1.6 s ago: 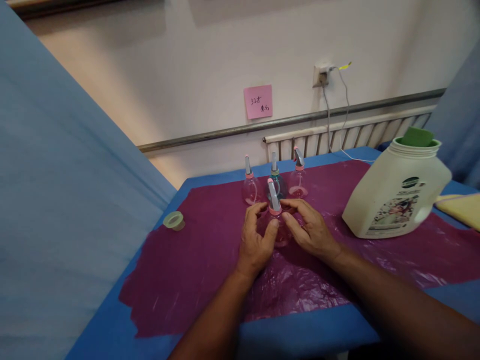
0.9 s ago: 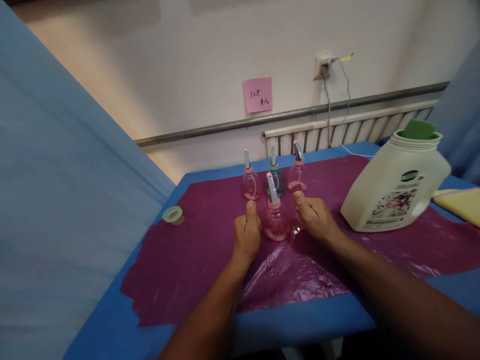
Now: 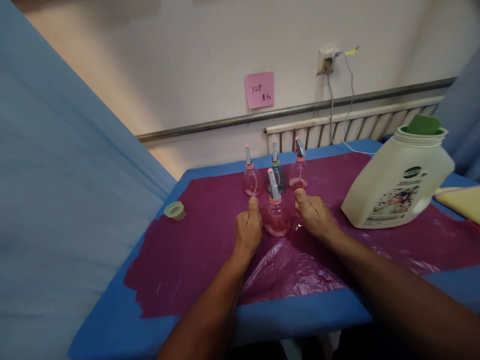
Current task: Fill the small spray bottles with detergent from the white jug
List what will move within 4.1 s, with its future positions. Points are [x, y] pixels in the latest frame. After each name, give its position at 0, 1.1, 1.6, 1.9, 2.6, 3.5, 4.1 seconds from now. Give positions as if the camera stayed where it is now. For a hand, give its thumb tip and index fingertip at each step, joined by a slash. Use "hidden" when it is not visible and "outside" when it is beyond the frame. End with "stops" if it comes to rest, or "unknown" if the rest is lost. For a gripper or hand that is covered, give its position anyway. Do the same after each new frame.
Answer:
clear pink spray bottle: [277, 220] [273, 213] [275, 215] [275, 216] [275, 217] [282, 215] [286, 214]
grey and pink spray head with tube: [274, 187] [271, 188] [273, 190] [274, 189] [271, 190] [182, 261] [184, 257]
left hand: [253, 197]/[255, 228] [285, 214]/[272, 202] [286, 214]/[274, 201] [286, 215]/[274, 201] [288, 218]/[276, 202] unknown
right hand: [295, 190]/[308, 213] [272, 202]/[279, 182] [274, 202]/[279, 178] [273, 203]/[279, 175] [271, 204]/[278, 179] [199, 248]/[183, 252] [197, 246]/[189, 247]

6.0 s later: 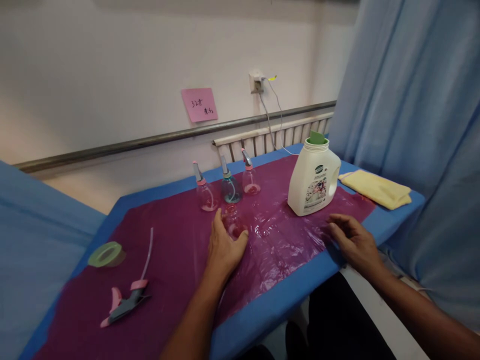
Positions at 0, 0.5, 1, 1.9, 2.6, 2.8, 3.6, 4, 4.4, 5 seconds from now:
clear pink spray bottle: [233, 223] [236, 224] [240, 225] [242, 218] [246, 220] stops
white detergent jug with green spout: [314, 179] [315, 179] [316, 180] [308, 190] [312, 187] [312, 186] [312, 184] stops
left hand: [244, 229]/[220, 208] [246, 230]/[227, 211] [247, 234]/[232, 212] [247, 235]/[233, 207] [247, 238]/[236, 207] stops

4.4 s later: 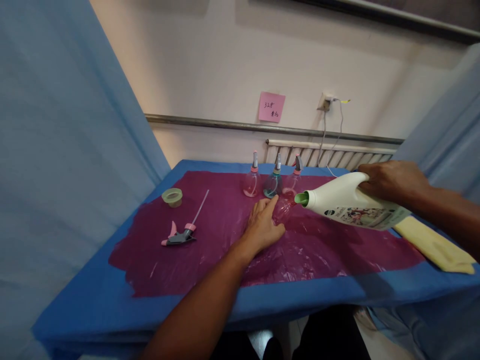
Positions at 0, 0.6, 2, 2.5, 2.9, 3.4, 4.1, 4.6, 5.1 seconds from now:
white detergent jug with green spout: [355, 202] [355, 200] [357, 197] [357, 196] [357, 196] [355, 195] [354, 195] stops
right hand: [362, 181]/[365, 182] [361, 178]/[365, 179] [360, 174]/[367, 176] [360, 175]/[367, 177] [360, 175]/[365, 176] [358, 173]/[364, 175] [356, 173]/[362, 174] stops

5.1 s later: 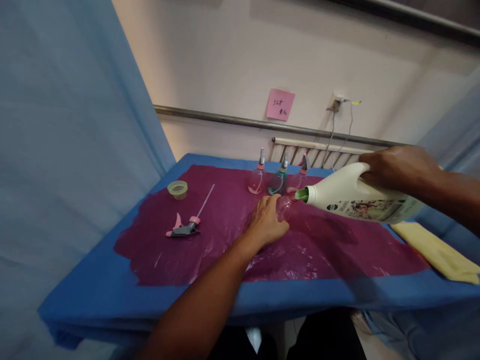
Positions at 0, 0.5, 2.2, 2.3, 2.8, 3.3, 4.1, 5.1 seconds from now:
clear pink spray bottle: [285, 206] [285, 206] [278, 209] [278, 208] [280, 213] [281, 213] [276, 213] [278, 210]
grey and pink spray head with tube: [185, 229] [185, 229] [185, 229] [185, 229] [185, 229] [182, 235] [279, 143] [279, 185]
white detergent jug with green spout: [359, 194] [359, 194] [348, 198] [349, 196] [355, 195] stops
right hand: [362, 174]/[368, 174] [362, 174]/[367, 175] [355, 193]/[359, 196] [359, 199]/[362, 197] [343, 218]/[337, 210] [192, 229]/[189, 232] [278, 160]/[280, 145] [281, 195]/[284, 182]

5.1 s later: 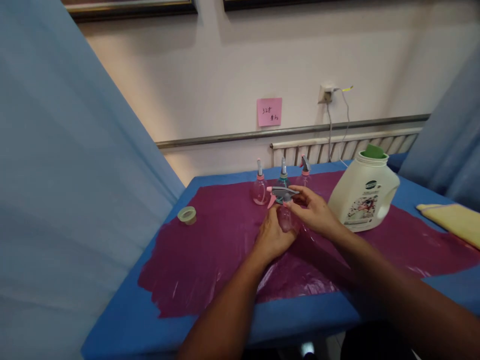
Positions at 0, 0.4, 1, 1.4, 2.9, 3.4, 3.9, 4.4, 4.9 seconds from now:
left hand: [297, 229]/[284, 208] [296, 231]/[284, 208] [296, 228]/[286, 203] [295, 229]/[285, 205] [292, 226]/[286, 201] [291, 226]/[285, 201] stops

